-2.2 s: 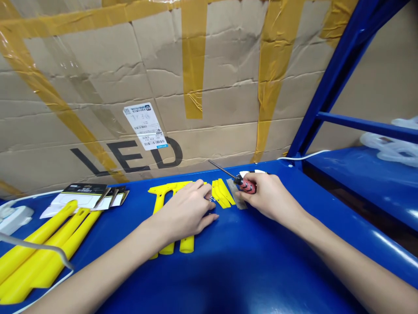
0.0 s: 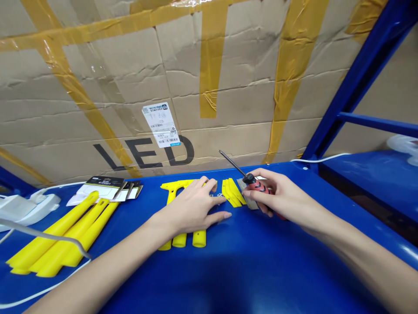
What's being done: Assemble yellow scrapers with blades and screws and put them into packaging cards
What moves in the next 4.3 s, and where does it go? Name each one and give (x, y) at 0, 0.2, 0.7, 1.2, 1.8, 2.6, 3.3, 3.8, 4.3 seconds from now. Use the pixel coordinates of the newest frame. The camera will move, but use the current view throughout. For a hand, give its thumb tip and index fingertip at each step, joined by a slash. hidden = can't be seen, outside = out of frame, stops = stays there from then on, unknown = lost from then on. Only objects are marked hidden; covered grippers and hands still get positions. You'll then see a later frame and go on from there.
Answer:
red and black screwdriver: (252, 181) (252, 180) (251, 179) (259, 171) (261, 171) (207, 194) (147, 200) (147, 200) (180, 186)
yellow scraper handle: (57, 228) (57, 228) (57, 228) (57, 228) (57, 228) (57, 228) (57, 228) (60, 229) (105, 186)
black and white packaging card: (99, 188) (99, 188) (99, 188) (99, 188) (99, 188) (99, 188) (99, 188) (105, 190) (129, 165)
left hand: (232, 216)/(228, 202) (232, 213)/(226, 201) (233, 215)/(228, 199) (234, 217)/(225, 203) (245, 215)/(237, 195) (179, 219)/(187, 204) (99, 201)/(99, 195) (69, 210)/(93, 190) (105, 189)/(117, 174)
right hand: (246, 196)/(242, 182) (244, 193)/(244, 183) (252, 189)/(252, 176) (257, 180)/(259, 170) (257, 177)/(259, 168) (197, 192)/(199, 196) (134, 200)/(143, 198) (136, 202)/(145, 202) (157, 187)/(167, 192)

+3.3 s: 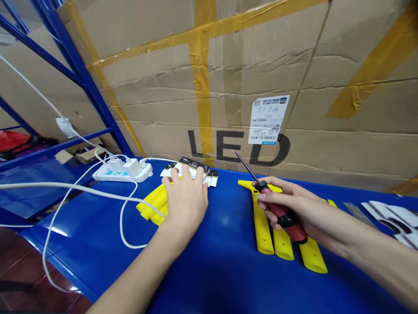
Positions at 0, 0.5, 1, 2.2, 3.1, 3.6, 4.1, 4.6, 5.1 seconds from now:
red and black screwdriver: (267, 195) (272, 196) (318, 193) outside outside outside outside outside outside
yellow scraper handle: (153, 197) (160, 192) (200, 168) (417, 203) outside (365, 238) (297, 233) (287, 229) (292, 233)
black and white packaging card: (186, 167) (193, 170) (225, 153) (366, 202) outside outside outside stops
yellow clamp plate: hidden hidden hidden outside outside outside (398, 213) (370, 208) (382, 209)
steel scraper blade: hidden hidden hidden outside outside outside (405, 210) (375, 204) (387, 206)
left hand: (204, 181)/(199, 174) (181, 181)/(191, 168) (217, 171)/(225, 160) (393, 240)/(396, 179) outside outside (400, 228)/(390, 229) (374, 223)/(359, 210) (388, 232)/(383, 218)
right hand: (255, 192)/(255, 191) (260, 195)/(263, 197) (286, 186)/(282, 193) outside outside outside outside outside outside

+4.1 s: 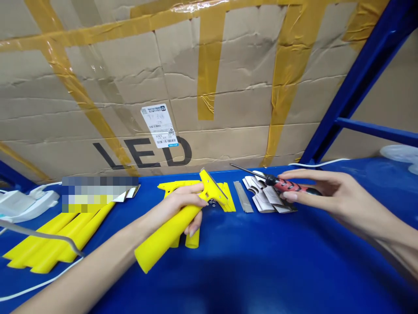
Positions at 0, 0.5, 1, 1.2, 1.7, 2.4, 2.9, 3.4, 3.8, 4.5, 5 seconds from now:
red and black screwdriver: (276, 182) (273, 200) (270, 199) (271, 199) (271, 200) (270, 198) (272, 197) (274, 193) (272, 192) (250, 185) (255, 186)
yellow scraper handle: (178, 223) (178, 220) (179, 223) (178, 222) (180, 224) (184, 227) (183, 226) (189, 232) (187, 232) (176, 236) (180, 237)
yellow clamp plate: (215, 189) (214, 189) (215, 188) (214, 189) (215, 189) (215, 190) (215, 190) (216, 191) (214, 189) (199, 188) (204, 188)
left hand: (210, 200)/(215, 201) (208, 200)/(214, 191) (210, 205)/(221, 193) (209, 203)/(217, 194) (211, 205)/(216, 188) (214, 204)/(207, 185) (212, 204)/(205, 185) (218, 209)/(218, 193) (216, 206)/(216, 193) (203, 204)/(202, 191) (209, 205)/(198, 187)
right hand: (284, 194)/(276, 178) (283, 199)/(274, 195) (280, 199)/(271, 194) (281, 201)/(270, 192) (279, 199)/(270, 195) (281, 189)/(280, 183) (281, 183)/(283, 183) (285, 184)/(287, 173) (289, 182)/(285, 181) (263, 172)/(263, 168) (269, 171)/(268, 170)

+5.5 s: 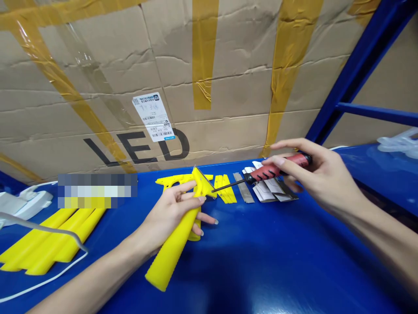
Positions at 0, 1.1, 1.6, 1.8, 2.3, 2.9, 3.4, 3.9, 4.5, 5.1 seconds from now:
yellow scraper handle: (179, 232) (177, 228) (180, 234) (179, 236) (178, 236) (183, 240) (181, 238) stops
right hand: (271, 163)/(271, 148) (272, 164)/(274, 147) (279, 156)/(284, 154) (275, 158)/(282, 155) (276, 155)/(276, 156) (285, 156)/(277, 144) (280, 163)/(279, 148) (275, 168)/(279, 143) (277, 161)/(277, 152) (279, 163)/(285, 143)

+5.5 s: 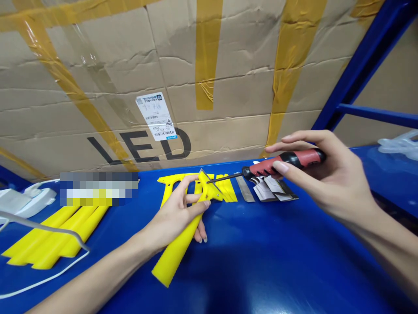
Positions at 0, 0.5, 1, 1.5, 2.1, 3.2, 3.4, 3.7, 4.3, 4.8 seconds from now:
red and black screwdriver: (261, 169) (262, 168) (271, 162) (275, 157) (256, 181) (256, 181) (256, 184) (269, 173) (251, 174) (246, 178)
yellow scraper handle: (185, 232) (186, 230) (185, 225) (188, 203) (195, 206) (149, 219) (153, 204) stops
yellow clamp plate: (210, 186) (212, 184) (212, 177) (218, 185) (234, 195) (237, 191) (235, 197) (228, 180) (233, 187) (232, 187)
steel scraper blade: hidden hidden hidden (223, 183) (242, 194) (243, 191) (242, 195) (248, 180) (246, 186) hidden
left hand: (215, 198)/(203, 178) (219, 195)/(207, 181) (218, 195)/(209, 178) (204, 201)/(216, 192) (207, 207)/(223, 201) (175, 178)/(175, 176) (235, 195)/(230, 187) (229, 173)/(227, 173) (232, 187)/(234, 182) (216, 183)/(222, 180)
right hand: (275, 164)/(284, 141) (275, 164)/(282, 143) (287, 151)/(294, 142) (291, 147)/(300, 149) (229, 198)/(242, 201) (230, 194)/(245, 196) (228, 202)/(242, 204) (245, 183)/(253, 186) (252, 184)/(254, 185) (247, 189)/(248, 190)

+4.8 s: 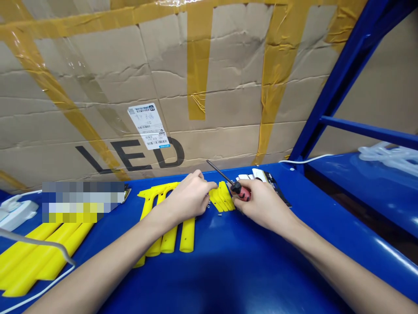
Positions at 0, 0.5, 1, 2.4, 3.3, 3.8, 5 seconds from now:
red and black screwdriver: (238, 188) (237, 191) (243, 189) (242, 195) (242, 195) (238, 199) (143, 204)
left hand: (209, 193)/(215, 189) (208, 197)/(217, 192) (212, 220)/(207, 223) (208, 239)/(194, 228) (205, 225)/(193, 216) (202, 238)/(196, 210) (62, 223)/(93, 205)
right hand: (238, 199)/(240, 200) (230, 206)/(224, 198) (232, 203)/(228, 193) (230, 203)/(226, 188) (228, 205)/(226, 189) (221, 210)/(222, 202) (119, 217)/(137, 200)

